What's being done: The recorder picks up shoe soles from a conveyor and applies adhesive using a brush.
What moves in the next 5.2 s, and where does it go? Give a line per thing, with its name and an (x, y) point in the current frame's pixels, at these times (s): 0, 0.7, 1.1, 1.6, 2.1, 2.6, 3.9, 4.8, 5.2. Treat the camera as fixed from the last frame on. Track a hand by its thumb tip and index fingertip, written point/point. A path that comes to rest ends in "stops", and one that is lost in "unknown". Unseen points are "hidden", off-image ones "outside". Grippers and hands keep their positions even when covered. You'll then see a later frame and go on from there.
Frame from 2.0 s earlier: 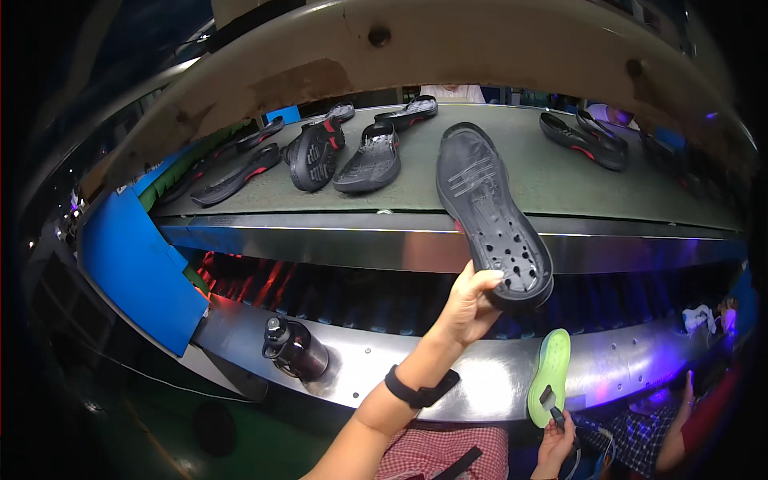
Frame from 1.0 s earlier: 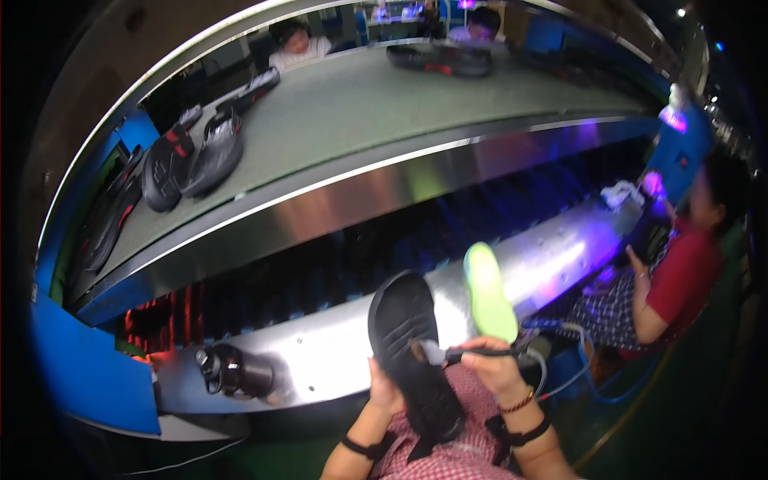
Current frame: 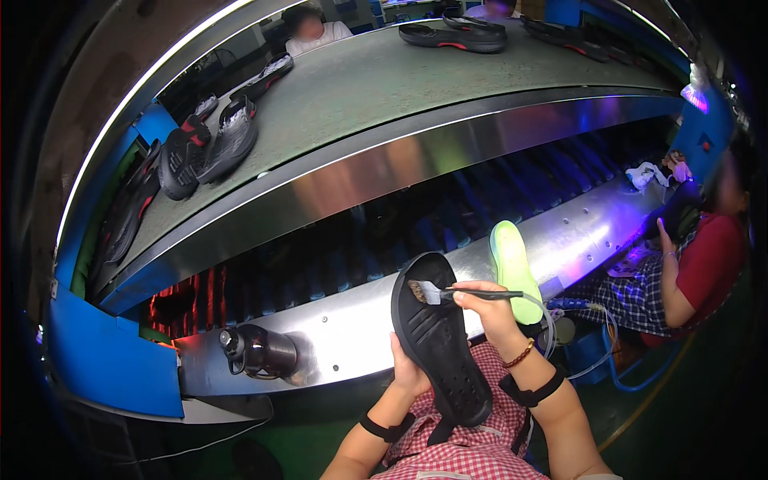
black shoe sole with red accent: (440, 340) (436, 342) (436, 339) (424, 326) (386, 316) (366, 315) (450, 262) (492, 330) (482, 345)
black-handled adhesive brush with tube: (462, 294) (470, 330) (458, 350) (462, 366) (476, 358) (501, 378) (496, 366) (519, 371) (521, 371)
left hand: (386, 331)/(440, 315) (376, 330)/(433, 312) (378, 327)/(429, 311) (361, 325)/(425, 299) (329, 334)/(398, 289) (323, 342)/(391, 292) (409, 344)/(448, 307) (456, 342)/(474, 352) (427, 346)/(459, 354)
right hand: (456, 298)/(453, 287) (468, 342)/(463, 327) (459, 357)/(452, 343) (462, 374)/(454, 361) (473, 378)/(466, 365) (488, 386)/(481, 372) (497, 387)/(485, 374) (517, 385)/(500, 385) (529, 380)/(512, 377)

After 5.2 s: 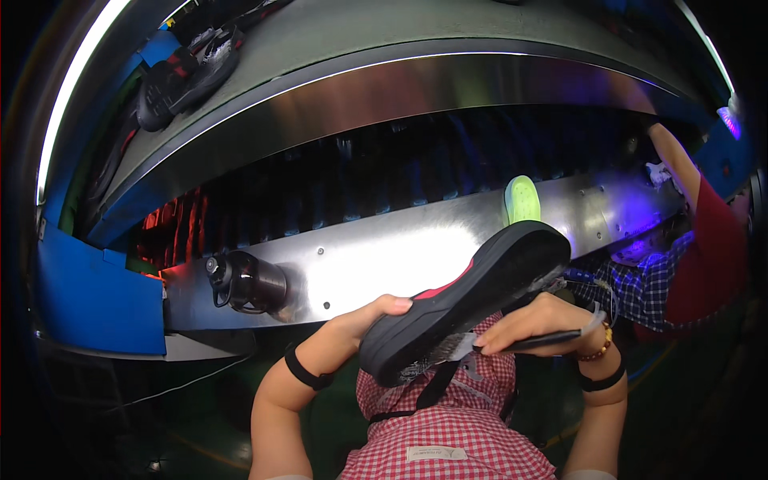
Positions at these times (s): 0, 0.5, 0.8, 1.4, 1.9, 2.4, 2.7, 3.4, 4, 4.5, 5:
black shoe sole with red accent: (466, 302) (460, 299) (449, 291) (435, 304) (431, 288) (416, 285) (409, 277) (388, 257) (383, 253) (398, 206) (442, 181)
black-handled adhesive brush with tube: (504, 343) (522, 314) (519, 305) (481, 306) (462, 325) (475, 305) (485, 314) (501, 327) (515, 317) (526, 307) (485, 335)
left hand: (403, 294)/(439, 309) (374, 296)/(403, 302) (353, 295)/(385, 296) (385, 262)/(448, 267) (385, 259)/(440, 256) (348, 264)/(408, 235) (331, 265)/(403, 223) (303, 278)/(382, 204) (290, 277)/(374, 195) (306, 220)/(392, 172) (382, 262)/(444, 232)
right hand: (511, 356)/(493, 348) (522, 338)/(510, 326) (519, 327)/(510, 314) (473, 310)/(470, 299) (456, 327)/(457, 315) (466, 322)/(465, 307) (475, 333)/(471, 317) (493, 343)/(487, 330) (507, 336)/(504, 322) (528, 310)/(524, 296) (484, 345)/(479, 329)

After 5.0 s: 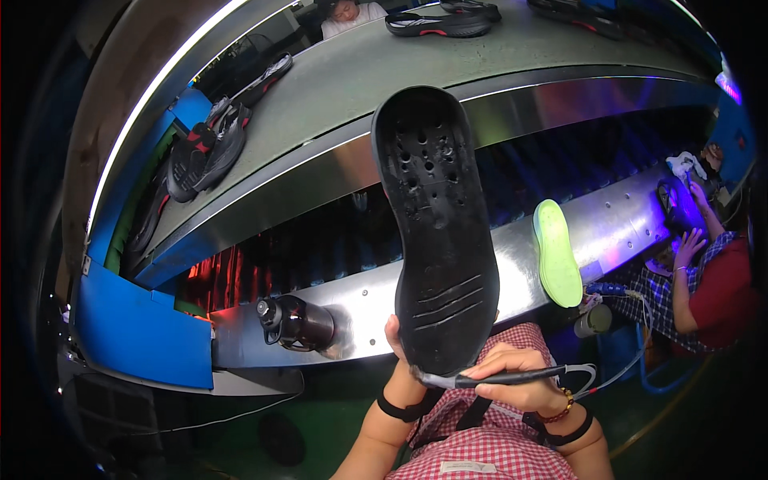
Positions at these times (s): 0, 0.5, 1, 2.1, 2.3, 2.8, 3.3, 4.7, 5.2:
black shoe sole with red accent: (438, 234) (508, 265) (517, 318) (487, 340) (481, 340) (474, 345) (467, 328) (470, 306) (478, 320)
black-handled adhesive brush with tube: (482, 379) (504, 365) (515, 400) (532, 364) (547, 349) (571, 353) (572, 310) (516, 307) (495, 300)
left hand: (385, 315)/(447, 282) (423, 315)/(472, 300) (466, 325)/(492, 328) (452, 345)/(476, 344) (437, 342)/(461, 345) (424, 359)/(450, 351) (414, 335)/(456, 330) (435, 332)/(464, 323) (453, 340)/(482, 335)
right hand: (482, 389)/(475, 374) (500, 391)/(488, 378) (512, 408)/(497, 403) (548, 372)/(522, 376) (556, 354)/(535, 352) (570, 354)/(554, 353) (580, 325)/(575, 304) (512, 309)/(510, 299) (486, 306)/(489, 289)

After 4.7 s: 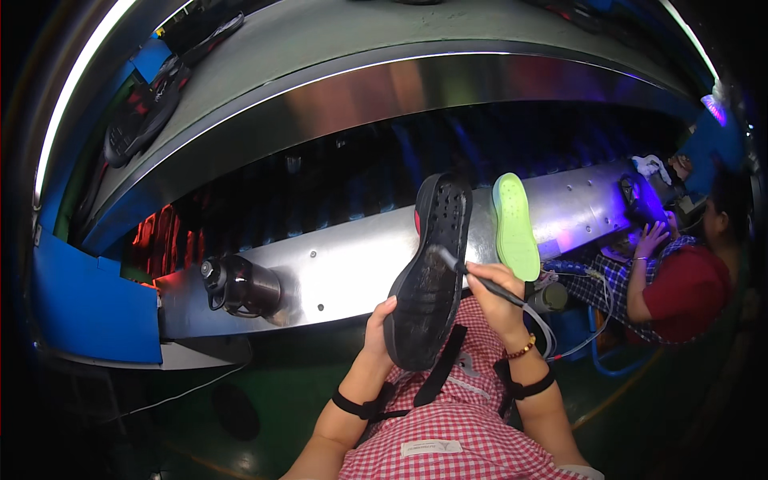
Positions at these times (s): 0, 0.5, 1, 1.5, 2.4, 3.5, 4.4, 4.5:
black shoe sole with red accent: (430, 274) (436, 289) (432, 295) (409, 273) (427, 266) (415, 269) (409, 284) (405, 287)
black-handled adhesive brush with tube: (478, 277) (455, 269) (454, 295) (462, 320) (453, 321) (441, 356) (515, 268) (522, 266)
left hand: (392, 299)/(422, 291) (411, 309)/(440, 305) (406, 314)/(429, 312) (371, 298)/(403, 291) (385, 302)/(421, 299) (368, 290)/(407, 281) (365, 301)/(397, 292) (366, 301)/(396, 293)
right hand: (473, 279)/(472, 268) (445, 274)/(448, 258) (446, 301)/(448, 282) (502, 298)/(470, 310) (441, 313)/(446, 318) (435, 358)/(435, 352) (538, 264)/(531, 265) (546, 262)/(538, 262)

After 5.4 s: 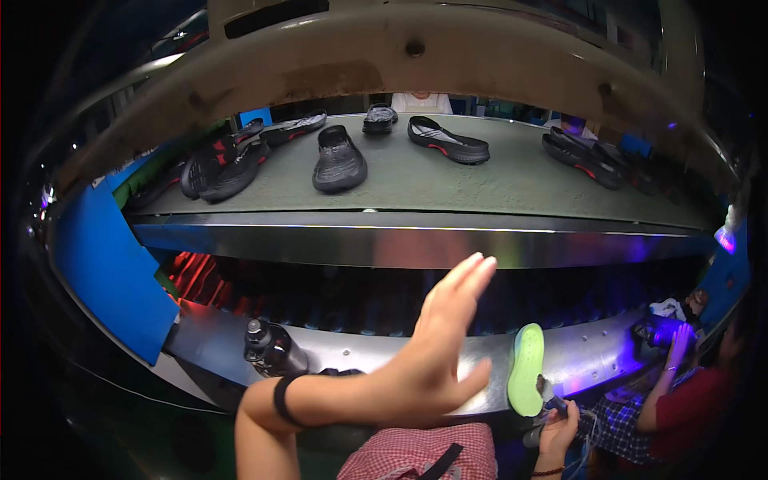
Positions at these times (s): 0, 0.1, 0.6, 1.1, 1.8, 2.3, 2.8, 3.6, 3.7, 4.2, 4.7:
black shoe sole with red accent: (448, 143) (448, 143) (448, 143) (448, 143) (459, 151) (459, 164) (469, 216) (454, 381) (454, 387) (447, 398) (452, 398)
black-handled adhesive brush with tube: (556, 402) (553, 402) (549, 400) (545, 398) (542, 397) (544, 405) (549, 395) (505, 404) (494, 398) (483, 380) (485, 367)
left hand: (479, 361)/(484, 264) (490, 383)/(527, 275) (533, 423)/(591, 327) (411, 316)/(409, 241) (466, 182)/(477, 142) (462, 171)/(454, 159) (427, 247)/(438, 238) (430, 424)/(453, 402) (431, 423)/(455, 403) (401, 388)/(454, 386) (402, 383)/(464, 383)
right hand: (576, 402)/(570, 402) (575, 401)/(569, 400) (569, 404)/(562, 404) (564, 400)/(558, 396) (544, 403)/(544, 397) (541, 405)/(541, 400) (550, 400)/(551, 390) (508, 409)/(509, 394) (495, 402)/(494, 390) (480, 381)/(478, 371) (481, 369)/(480, 358)

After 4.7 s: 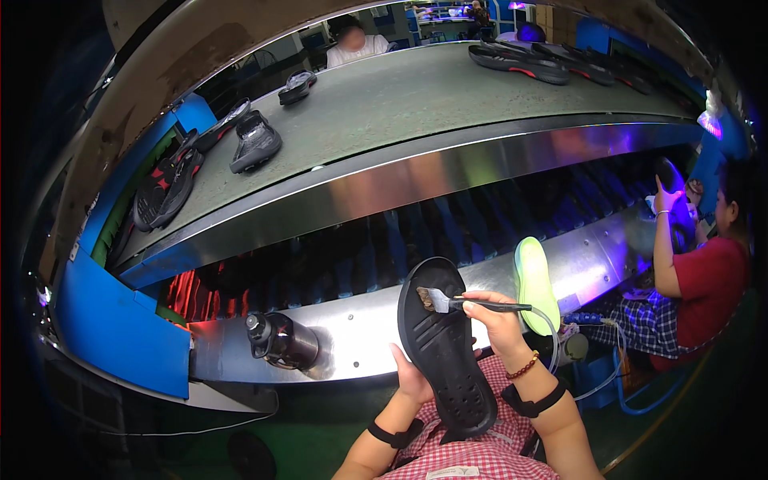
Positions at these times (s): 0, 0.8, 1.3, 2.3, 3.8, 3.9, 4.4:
black shoe sole with red accent: (444, 346) (435, 337) (453, 336) (389, 307) (419, 271) (444, 272) (504, 304)
black-handled adhesive brush with tube: (470, 304) (478, 374) (475, 343) (484, 382) (488, 387) (503, 398) (502, 394)
left hand: (389, 341)/(454, 325) (380, 333)/(436, 316) (383, 335)/(438, 314) (322, 342)/(385, 285) (382, 356)/(424, 311) (391, 356)/(434, 319) (448, 350)/(476, 328)
right hand: (467, 306)/(463, 294) (474, 382)/(469, 370) (466, 361)/(460, 347) (483, 396)/(477, 385) (489, 399)/(480, 385) (500, 410)/(490, 397) (506, 406)/(492, 398)

